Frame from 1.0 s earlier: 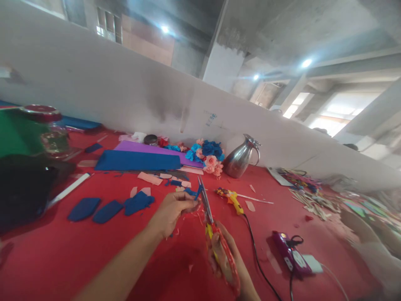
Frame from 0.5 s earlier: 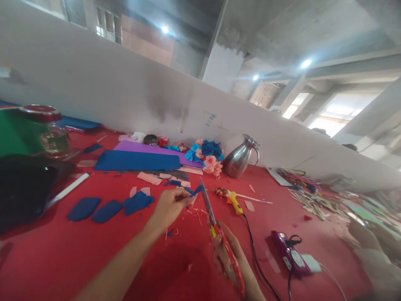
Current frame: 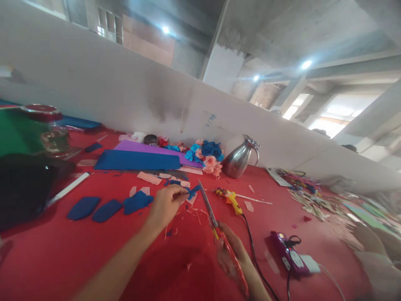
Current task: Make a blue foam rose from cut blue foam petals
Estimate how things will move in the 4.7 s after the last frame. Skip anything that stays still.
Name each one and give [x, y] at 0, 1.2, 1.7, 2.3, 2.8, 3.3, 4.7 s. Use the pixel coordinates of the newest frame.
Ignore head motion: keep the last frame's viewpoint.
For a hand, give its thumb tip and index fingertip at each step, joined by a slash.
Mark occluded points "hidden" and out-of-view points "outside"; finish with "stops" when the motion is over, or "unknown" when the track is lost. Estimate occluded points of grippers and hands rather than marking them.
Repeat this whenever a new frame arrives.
scissors with red and yellow handles: [219, 232] hidden hidden [238, 225] [245, 226] [246, 225] [245, 222]

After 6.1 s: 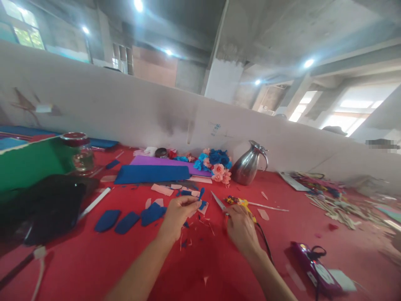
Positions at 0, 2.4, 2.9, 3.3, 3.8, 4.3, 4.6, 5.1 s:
scissors with red and yellow handles: [228, 213] [235, 221] stops
rolled blue foam bud on a stick: [201, 195] [206, 202] [205, 202] [207, 201] [211, 199] [202, 200] [198, 204] [197, 205]
right hand: [233, 220]/[223, 217] [205, 215]/[203, 215] [206, 213]/[203, 213] [207, 212]/[204, 214] [209, 209]/[206, 209] [203, 212]/[200, 213] [201, 213]/[198, 214] [201, 216]/[198, 216]

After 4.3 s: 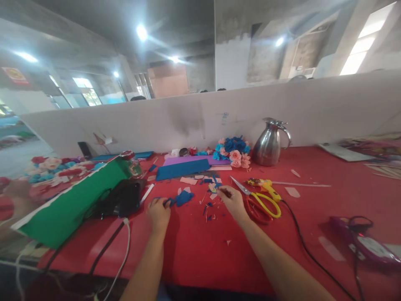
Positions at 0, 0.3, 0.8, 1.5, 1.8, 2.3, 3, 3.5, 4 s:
rolled blue foam bud on a stick: [216, 182] [213, 185] [212, 186] [211, 188] [211, 187] [214, 186] [206, 187] stops
blue foam petal: hidden hidden hidden [181, 201] [192, 185] [201, 190] [209, 195] stops
left hand: [167, 202]/[167, 200] [166, 203]/[167, 202] [165, 203]/[168, 202] [180, 201]/[181, 202] [194, 188]/[193, 186] [204, 193]/[202, 190] [206, 192]/[202, 191] [206, 191]/[203, 190] [206, 192]/[204, 187]
right hand: [216, 191]/[216, 192] [216, 192]/[215, 194] [216, 195]/[215, 195] [214, 195]/[212, 195] [214, 194]/[212, 194] [216, 191]/[215, 191] [211, 200]/[207, 198] [210, 201]/[207, 200] [209, 200]/[207, 202]

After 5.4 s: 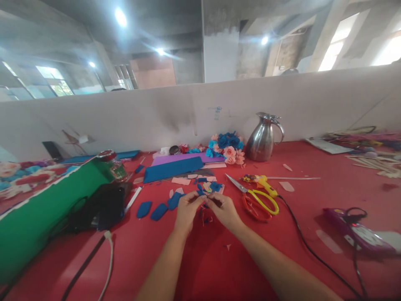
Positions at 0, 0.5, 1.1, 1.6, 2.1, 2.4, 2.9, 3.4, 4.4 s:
rolled blue foam bud on a stick: [201, 189] [200, 190] [199, 189] [199, 189] [190, 183] [189, 188] [181, 190] [181, 190] [188, 189]
blue foam petal: [206, 197] [206, 197] [206, 197] [207, 195] [211, 186] [206, 192] [201, 193] [198, 192] [204, 192]
left hand: [206, 198]/[206, 197] [207, 198]/[205, 200] [207, 197]/[206, 198] [207, 197]/[206, 195] [199, 189]/[195, 194] [205, 193]/[201, 193] [196, 190]/[191, 195] [195, 190]/[190, 197] [198, 189]/[198, 192]
right hand: [206, 199]/[205, 204] [206, 201]/[205, 204] [206, 200]/[205, 204] [208, 199]/[206, 204] [214, 191]/[215, 198] [209, 197]/[211, 204] [256, 205]/[251, 194] unknown

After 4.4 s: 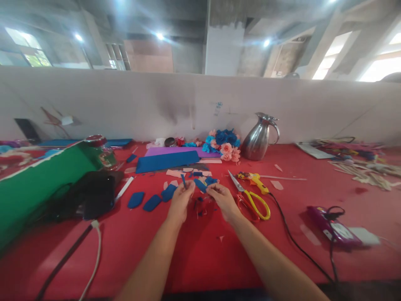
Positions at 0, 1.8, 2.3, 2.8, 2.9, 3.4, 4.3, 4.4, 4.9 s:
rolled blue foam bud on a stick: [184, 181] [205, 188] [206, 190] [208, 191] [208, 191] [209, 192] [200, 185] [199, 185] [194, 178]
blue foam petal: [200, 186] [212, 209] [211, 209] [211, 208] [211, 208] [212, 208] [204, 195] [202, 192] [215, 181]
yellow hot glue gun: [255, 180] [246, 200] [238, 208] [239, 206] [239, 206] [240, 202] [270, 183] stops
left hand: [196, 182]/[194, 185] [211, 204]/[210, 204] [210, 204]/[209, 204] [209, 208]/[209, 205] [209, 208]/[210, 204] [210, 209]/[210, 206] [204, 197]/[202, 186] [203, 197]/[202, 186] [198, 183]/[198, 188]
right hand: [205, 189]/[207, 192] [242, 206]/[245, 213] [234, 214]/[230, 214] [234, 212]/[231, 210] [234, 212]/[232, 211] [235, 207]/[238, 212] [210, 190]/[207, 188] [204, 193]/[200, 194] [218, 176]/[215, 180]

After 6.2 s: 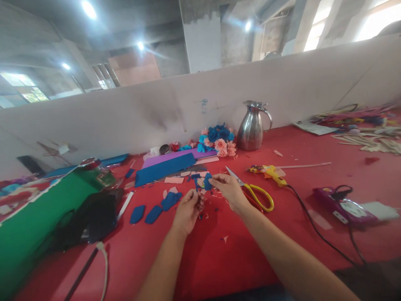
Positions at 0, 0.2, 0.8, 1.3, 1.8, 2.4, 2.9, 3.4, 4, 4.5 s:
rolled blue foam bud on a stick: [196, 184] [193, 184] [201, 184] [205, 186] [205, 187] [204, 187] [189, 182] [195, 184] [200, 186] [200, 187]
blue foam petal: [208, 181] [208, 182] [207, 182] [206, 184] [206, 184] [204, 185] [189, 180] [194, 182] [202, 184] [202, 185]
left hand: [201, 191]/[199, 197] [201, 193]/[197, 197] [206, 194]/[205, 199] [208, 194]/[207, 200] [207, 194]/[205, 197] [206, 194]/[202, 197] [191, 189]/[188, 191] [195, 191]/[192, 193] [201, 193]/[199, 196] [201, 192]/[199, 197]
right hand: [208, 180]/[208, 182] [208, 180]/[209, 183] [207, 179]/[208, 182] [206, 181]/[207, 183] [205, 182]/[206, 185] [206, 182]/[205, 185] [208, 193]/[202, 192] [209, 187]/[205, 188] [205, 192]/[201, 195] [204, 193]/[201, 195]

